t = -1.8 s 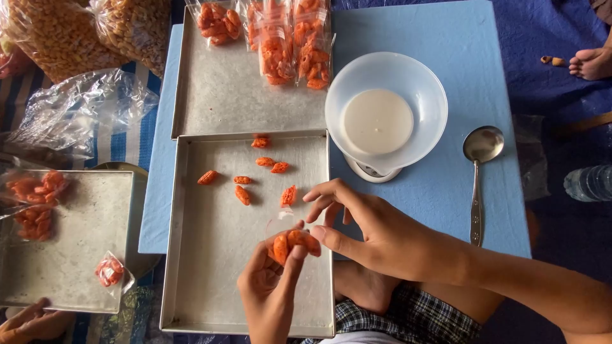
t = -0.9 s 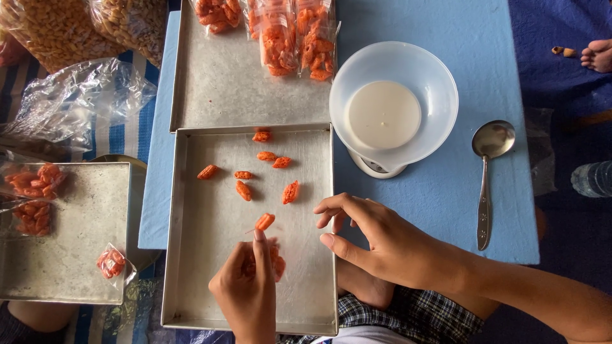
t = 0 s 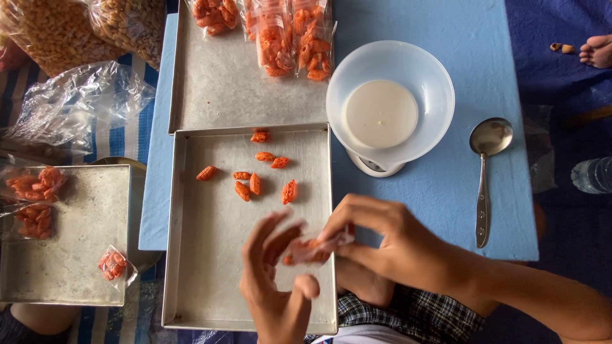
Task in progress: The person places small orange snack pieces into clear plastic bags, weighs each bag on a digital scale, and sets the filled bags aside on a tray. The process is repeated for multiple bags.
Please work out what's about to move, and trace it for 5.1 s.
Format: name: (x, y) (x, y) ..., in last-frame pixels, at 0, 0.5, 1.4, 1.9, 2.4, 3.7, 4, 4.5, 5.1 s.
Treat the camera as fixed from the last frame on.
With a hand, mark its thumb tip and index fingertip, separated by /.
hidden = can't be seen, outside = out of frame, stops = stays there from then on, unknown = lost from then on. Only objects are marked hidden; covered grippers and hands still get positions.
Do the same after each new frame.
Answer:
small clear bag of orange snacks: (311, 250) (396, 71) (389, 75) (389, 75) (386, 75) (320, 274) (285, 257) (208, 64) (219, 26)
left hand: (309, 277)/(277, 220) (160, 343)/(173, 294) outside/(182, 316) unknown
right hand: (327, 247)/(324, 241) (420, 59)/(418, 53) (444, 42)/(462, 7) (430, 42)/(429, 32) (401, 67)/(406, 47) (342, 280)/(325, 283) (353, 282)/(363, 279) (400, 205)/(406, 189) (394, 207)/(406, 186)

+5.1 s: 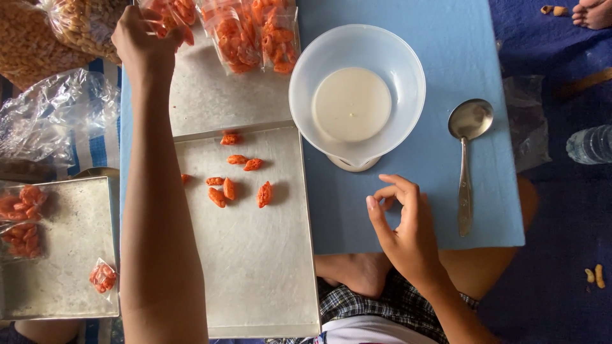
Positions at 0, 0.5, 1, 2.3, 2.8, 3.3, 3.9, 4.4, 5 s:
small clear bag of orange snacks: (103, 277) (103, 277) (103, 277) (103, 277) (98, 277) (116, 196) (365, 128) (354, 131) (354, 131)
left hand: (189, 31)/(159, 19) (184, 15)/outside unknown
right hand: (370, 202)/(381, 180) (370, 203)/(381, 181) (367, 204)/(379, 179) (358, 212)/(374, 181) (355, 219)/(372, 181) (359, 212)/(367, 183) stops

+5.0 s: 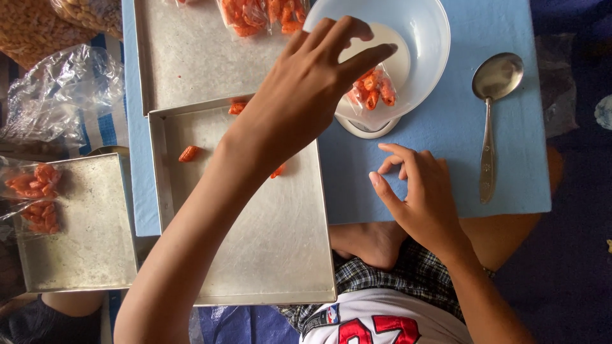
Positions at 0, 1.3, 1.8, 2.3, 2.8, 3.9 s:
small clear bag of orange snacks: (372, 89) (343, 38) (210, 154) (220, 161) (224, 160) (230, 154)
left hand: (335, 67)/(391, 41) (334, 75)/(332, 20) (228, 165)/(227, 153) (240, 167)/(230, 171) (220, 161)/(235, 148) (244, 158)/(241, 138)

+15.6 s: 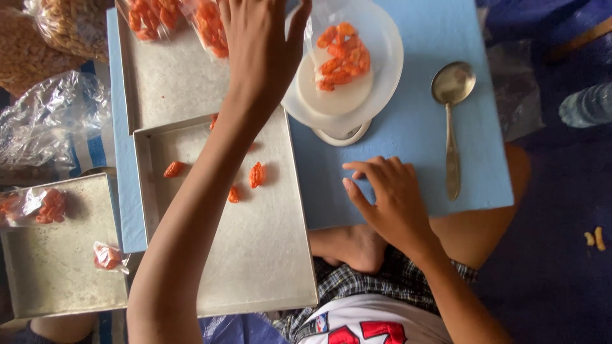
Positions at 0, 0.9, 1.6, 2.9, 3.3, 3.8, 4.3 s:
larger clear bag of orange snacks: (341, 55) (294, 192) (313, 205) (238, 223) (237, 228) (235, 230) (218, 217)
left hand: (302, 2)/outside (267, 214)/(275, 208) (299, 254)/(253, 193) (236, 221)/(230, 232) (233, 227)/(223, 219) (225, 228)/(222, 219) (221, 227)/(206, 230)
right hand: (347, 184)/(345, 170) (352, 235)/(371, 157) (327, 216)/(336, 212) (242, 206)/(253, 175) (254, 209)/(259, 177) (259, 211)/(262, 181) (256, 214)/(254, 174)

